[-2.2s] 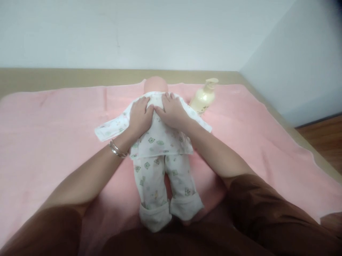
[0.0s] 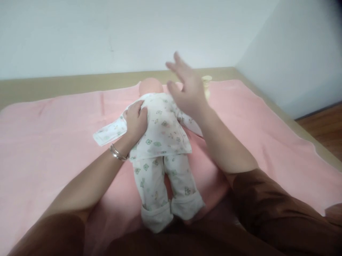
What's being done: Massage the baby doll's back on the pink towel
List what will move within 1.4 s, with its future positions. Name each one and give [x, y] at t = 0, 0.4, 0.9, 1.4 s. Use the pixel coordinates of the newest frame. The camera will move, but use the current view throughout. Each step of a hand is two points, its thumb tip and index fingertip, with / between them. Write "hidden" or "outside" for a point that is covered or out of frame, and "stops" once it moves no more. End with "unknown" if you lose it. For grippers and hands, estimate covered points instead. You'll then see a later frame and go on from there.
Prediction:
left hand: [144, 109]/[148, 104] [142, 109]/[141, 100] [155, 104]/[146, 87] [179, 62]/[200, 69]
right hand: [171, 83]/[163, 66] [192, 60]/[190, 60] [184, 69]/[188, 85] [189, 64]/[189, 85]

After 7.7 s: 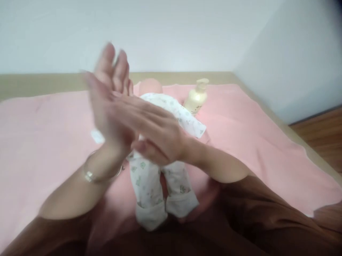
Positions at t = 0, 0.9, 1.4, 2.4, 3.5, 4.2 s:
baby doll in white patterned pajamas: [158, 149] [156, 144] [157, 142] stops
left hand: [94, 78]/[111, 52] [143, 108]/[146, 101] [142, 108]/[147, 102] [142, 110]/[147, 102] [148, 104]/[142, 96] [152, 115]/[157, 117]
right hand: [119, 132]/[107, 113] [150, 116]/[148, 105] [154, 110]/[159, 98] [153, 109]/[151, 98] [155, 109]/[161, 100] [156, 107]/[160, 101]

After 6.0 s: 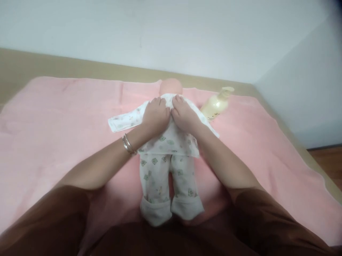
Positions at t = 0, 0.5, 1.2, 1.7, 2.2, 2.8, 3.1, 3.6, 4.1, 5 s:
left hand: [167, 109]/[165, 105] [164, 107]/[167, 102] [168, 112]/[172, 105] [164, 109]/[166, 100] [162, 106]/[165, 102] [163, 106]/[165, 99] [163, 107]/[164, 99] [167, 113]/[170, 112] [166, 108]/[165, 105] [166, 114]/[167, 117]
right hand: [174, 108]/[171, 100] [171, 114]/[170, 106] [173, 107]/[174, 99] [173, 108]/[174, 99] [169, 115]/[171, 102] [173, 106]/[173, 99] stops

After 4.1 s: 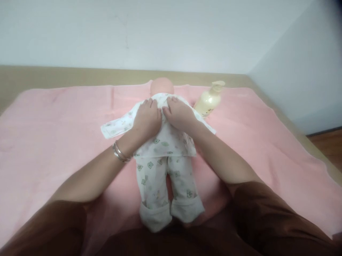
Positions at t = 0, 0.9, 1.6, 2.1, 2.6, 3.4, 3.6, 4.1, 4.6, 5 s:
left hand: [158, 109]/[157, 106] [159, 115]/[161, 118] [157, 107]/[162, 112] [156, 108]/[160, 111] [155, 106]/[157, 99] unknown
right hand: [166, 106]/[166, 104] [165, 106]/[166, 102] [165, 111]/[163, 104] [165, 109]/[168, 102] [166, 106]/[158, 97] [164, 109]/[156, 96] [163, 111]/[158, 98] [161, 110]/[159, 96] [203, 66]/[210, 42] [198, 72]/[197, 69]

